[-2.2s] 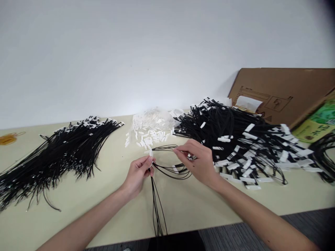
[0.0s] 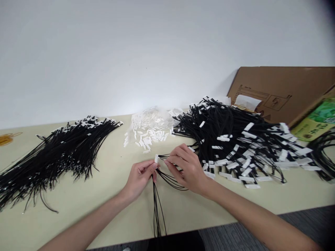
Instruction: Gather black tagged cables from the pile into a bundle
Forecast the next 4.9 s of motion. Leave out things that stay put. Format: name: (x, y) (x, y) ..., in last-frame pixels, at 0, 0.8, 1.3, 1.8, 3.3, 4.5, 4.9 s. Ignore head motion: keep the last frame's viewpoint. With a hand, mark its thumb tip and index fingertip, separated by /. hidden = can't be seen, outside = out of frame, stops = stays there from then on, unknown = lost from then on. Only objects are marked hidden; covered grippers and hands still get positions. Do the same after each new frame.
black cable bundle with white connectors: (162, 175) (162, 175) (163, 179) (158, 169) (156, 164) stops
left hand: (158, 164)/(157, 174) (158, 163)/(157, 174) (162, 169)/(160, 178) (153, 159)/(155, 163) (151, 157)/(152, 158) (148, 156)/(150, 158) (148, 156)/(151, 159)
right hand: (169, 163)/(169, 164) (168, 162)/(168, 163) (169, 168)/(168, 171) (167, 164)/(163, 160) (158, 170)/(157, 170) (179, 147)/(173, 148) (220, 117)/(216, 118)

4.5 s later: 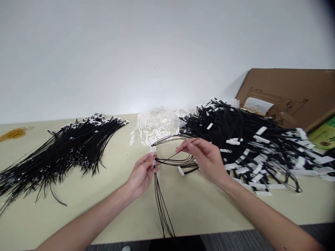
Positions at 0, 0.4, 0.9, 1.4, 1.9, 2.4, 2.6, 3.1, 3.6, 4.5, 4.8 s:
black cable bundle with white connectors: (162, 162) (163, 162) (166, 169) (167, 171) (168, 172) (168, 170) (165, 166) stops
left hand: (155, 155)/(157, 157) (156, 155)/(158, 158) (160, 158)/(163, 163) (162, 160)/(165, 166) (165, 162)/(166, 169) (164, 160)/(166, 168) (163, 159)/(165, 165) (163, 160)/(165, 165) (157, 155)/(159, 159) stops
right hand: (189, 147)/(182, 149) (234, 119)/(230, 119) (175, 163)/(174, 162) (174, 165)/(173, 163) (174, 165)/(171, 165) (174, 166)/(169, 162) (168, 177)/(161, 176) (165, 178)/(160, 177) (209, 128)/(205, 127) (175, 162)/(175, 161) (176, 161)/(175, 160)

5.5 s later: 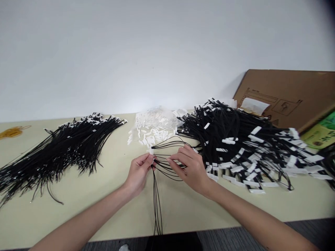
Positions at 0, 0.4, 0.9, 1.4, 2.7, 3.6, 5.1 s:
left hand: (155, 156)/(157, 160) (157, 159)/(160, 162) (161, 163)/(162, 172) (155, 156)/(158, 159) stops
right hand: (171, 160)/(171, 161) (172, 158)/(174, 163) (168, 164)/(169, 168) (165, 173)/(159, 171) (161, 172)/(160, 172) (161, 176)/(160, 174) (158, 177)/(157, 173)

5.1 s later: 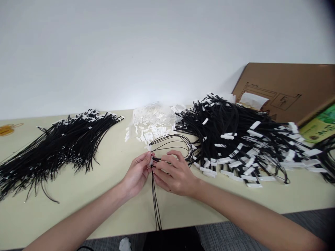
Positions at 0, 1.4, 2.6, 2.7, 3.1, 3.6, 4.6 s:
black cable bundle with white connectors: (158, 160) (161, 162) (161, 164) (162, 164) (162, 165) (163, 165) (165, 172)
left hand: (152, 153)/(155, 155) (151, 151)/(153, 154) (154, 154)/(156, 158) (153, 154)/(156, 159) (153, 155)/(156, 159) (154, 155)/(157, 160) (160, 160)/(161, 169)
right hand: (156, 174)/(155, 171) (190, 138)/(185, 142) (172, 157)/(172, 158) (172, 158)/(171, 158) (173, 158)/(172, 158) (173, 157)/(172, 157) (168, 164)/(168, 166)

